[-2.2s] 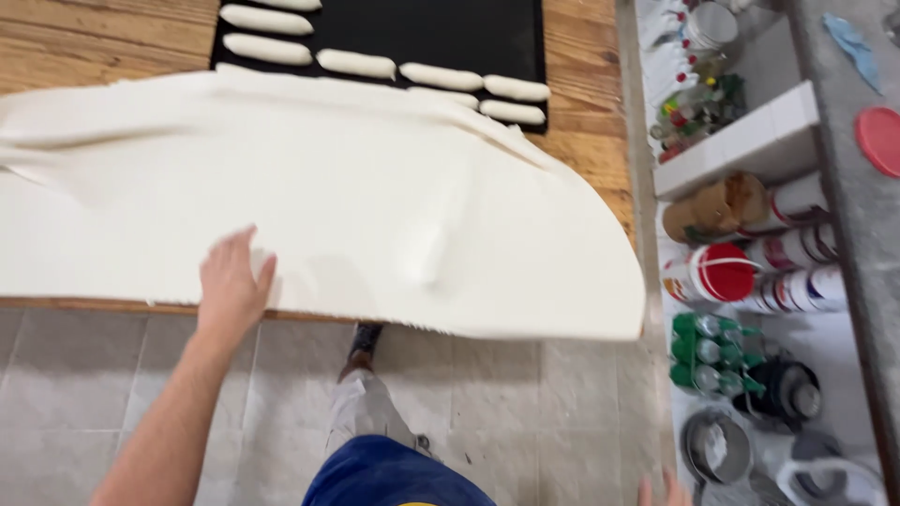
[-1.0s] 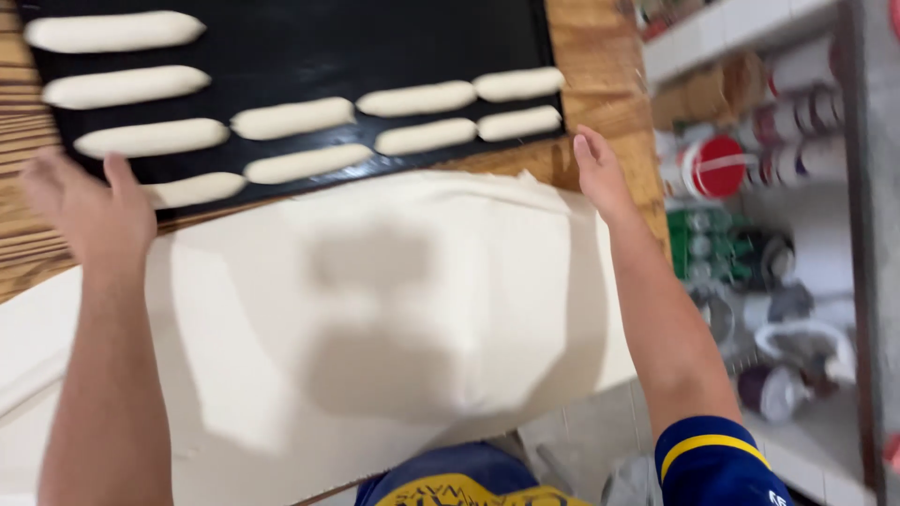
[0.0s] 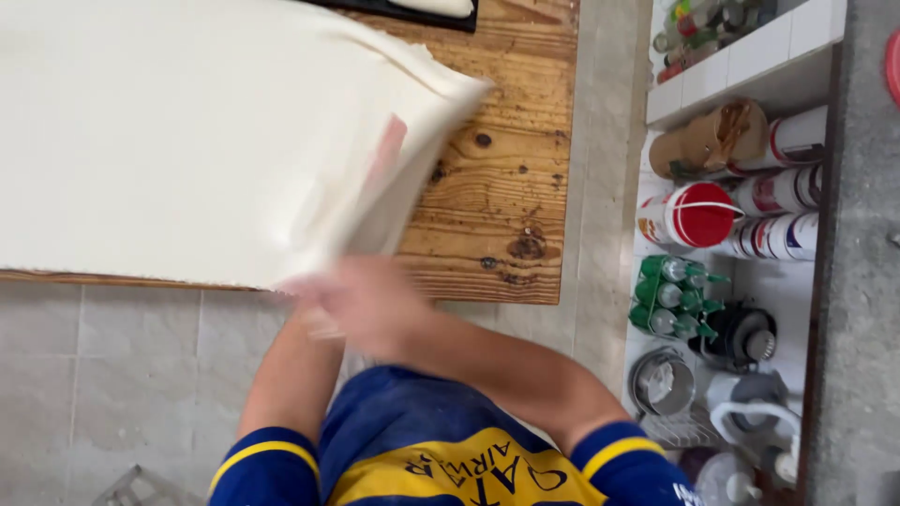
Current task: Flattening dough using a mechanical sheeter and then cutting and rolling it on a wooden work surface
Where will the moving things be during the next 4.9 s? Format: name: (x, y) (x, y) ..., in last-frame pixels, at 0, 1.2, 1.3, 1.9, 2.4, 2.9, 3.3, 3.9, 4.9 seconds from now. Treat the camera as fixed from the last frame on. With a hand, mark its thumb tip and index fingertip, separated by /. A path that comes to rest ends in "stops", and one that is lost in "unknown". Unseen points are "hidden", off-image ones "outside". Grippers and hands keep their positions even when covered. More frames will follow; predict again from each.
large dough sheet: (155, 141) (154, 144) (198, 171) (310, 203) (339, 202) (373, 201) (363, 202) (273, 157) (134, 118)
left hand: (397, 198)/(411, 168) (365, 105)/(342, 112) (501, 185)/(484, 142) (495, 289)/(454, 288) (515, 285)/(503, 300) (543, 306)/(529, 285) (546, 295)/(533, 282) (448, 388)/(442, 376) (39, 348)/(29, 339)
right hand: (300, 299)/(318, 303) (511, 168)/(506, 137) (563, 138)/(562, 111) (521, 31)/outside (503, 137)/(512, 113) (511, 87)/(524, 59) (518, 85)/(514, 51) (423, 16)/(435, 25) (161, 150)/(145, 105)

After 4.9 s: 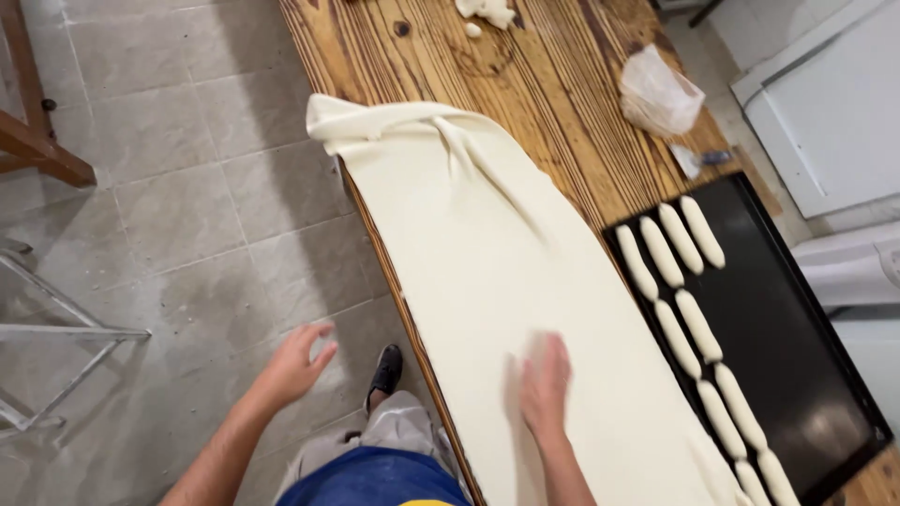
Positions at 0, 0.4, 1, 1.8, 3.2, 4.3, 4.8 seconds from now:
large dough sheet: (541, 337) (516, 271) (454, 129) (455, 144) (501, 246) (466, 197) (486, 230)
left hand: (333, 345)/(331, 326) (318, 161)/(309, 122) (303, 64)/(313, 64) (346, 51)/(363, 31) (333, 56)/(348, 30) (353, 48)/(383, 29) (333, 66)/(373, 66)
right hand: (530, 365)/(553, 340) (384, 153)/(375, 120) (402, 65)/(405, 90) (414, 22)/(419, 40) (420, 180)/(451, 171) (368, 111)/(404, 110) (363, 152)/(399, 146)

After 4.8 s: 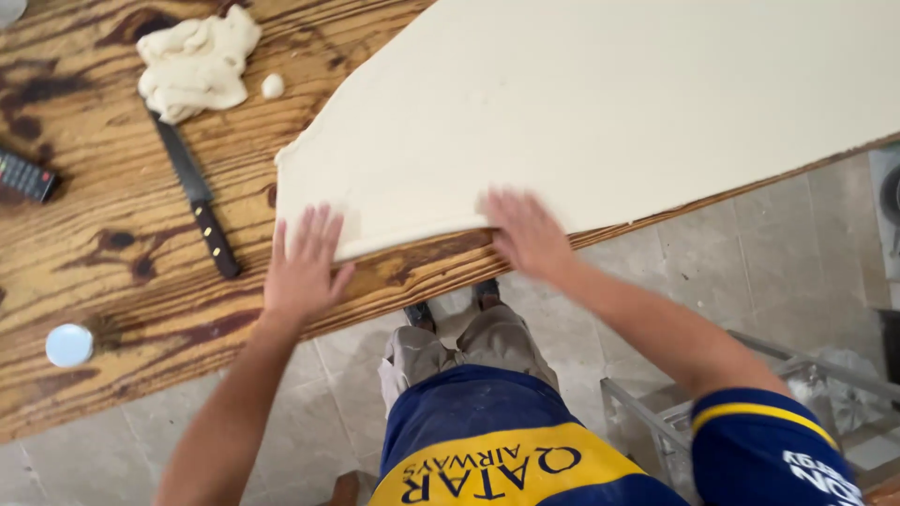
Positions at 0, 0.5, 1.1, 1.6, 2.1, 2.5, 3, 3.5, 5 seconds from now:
large dough sheet: (647, 98) (640, 101) (615, 87) (586, 97) (573, 72) (576, 59) (610, 72) (635, 56) (642, 71)
left hand: (360, 269)/(353, 220) (520, 244)/(508, 201) (642, 225)/(650, 181) (699, 178)/(695, 133) (790, 173)/(801, 129) (828, 144)/(832, 98) (868, 121)/(882, 76) outside (899, 107)/(892, 72)
right hand: (487, 236)/(481, 194) (564, 204)/(570, 159) (657, 200)/(660, 160) (729, 120)/(754, 73) (789, 142)/(800, 106) (822, 135)/(834, 90) (881, 73)/outside outside outside

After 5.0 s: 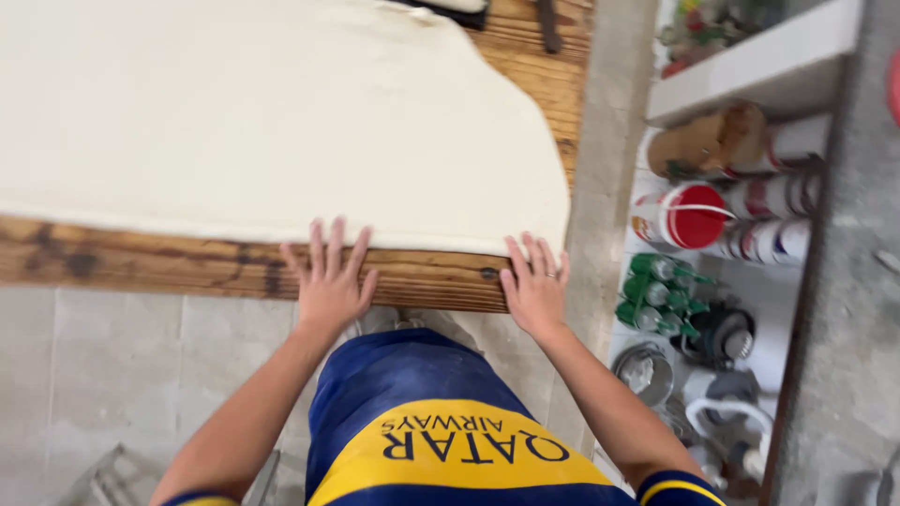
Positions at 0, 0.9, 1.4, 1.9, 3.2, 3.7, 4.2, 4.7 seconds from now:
large dough sheet: (197, 119) (355, 91) stops
knife with plain brown handle: (547, 22) outside outside outside outside outside outside hidden
left hand: (377, 272)/(370, 230) outside outside outside outside unknown
right hand: (503, 273)/(507, 242) (567, 30)/(582, 7) unknown

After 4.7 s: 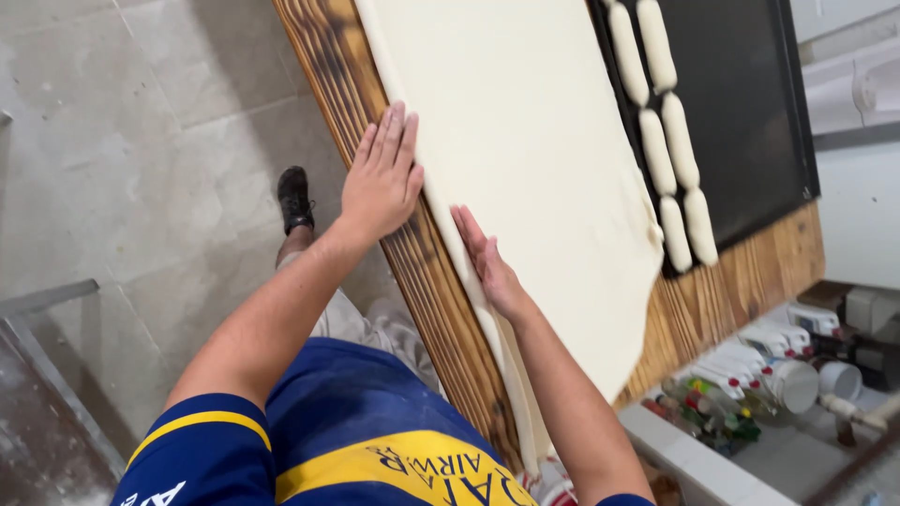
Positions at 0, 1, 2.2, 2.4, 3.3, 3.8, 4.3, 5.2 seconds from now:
knife with plain brown handle: hidden hidden outside outside outside outside (388, 76) (518, 420)
left hand: (423, 162)/(415, 114) (503, 434)/(537, 421) outside outside unknown
right hand: (492, 237)/(460, 208) (507, 457)/(541, 434) outside outside outside outside (396, 12)/outside (573, 505)/(551, 455)

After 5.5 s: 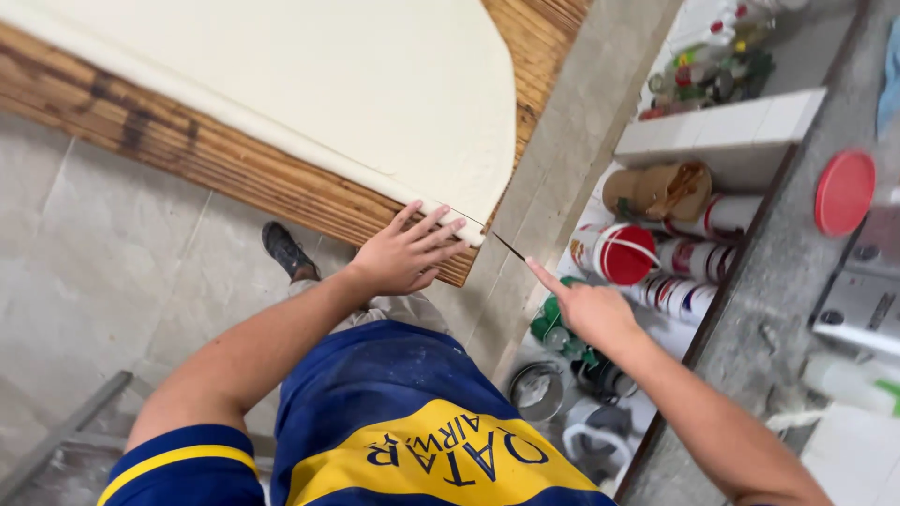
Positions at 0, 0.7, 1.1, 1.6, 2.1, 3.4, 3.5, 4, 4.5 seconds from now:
knife with plain brown handle: (520, 257) (443, 212) (398, 193) outside hidden hidden hidden hidden outside
long dough rope: (239, 124) (239, 124) (239, 124) (239, 124) (239, 124) hidden hidden outside outside
left hand: (437, 269)/(470, 243) (377, 301)/(394, 283) (268, 212)/(285, 193) (133, 258)/(144, 242) outside outside outside outside outside
right hand: (564, 300)/(533, 264) (429, 256)/(436, 228) (418, 224)/(418, 204) (519, 33)/(535, 5) (126, 89)/(145, 48) outside outside outside outside

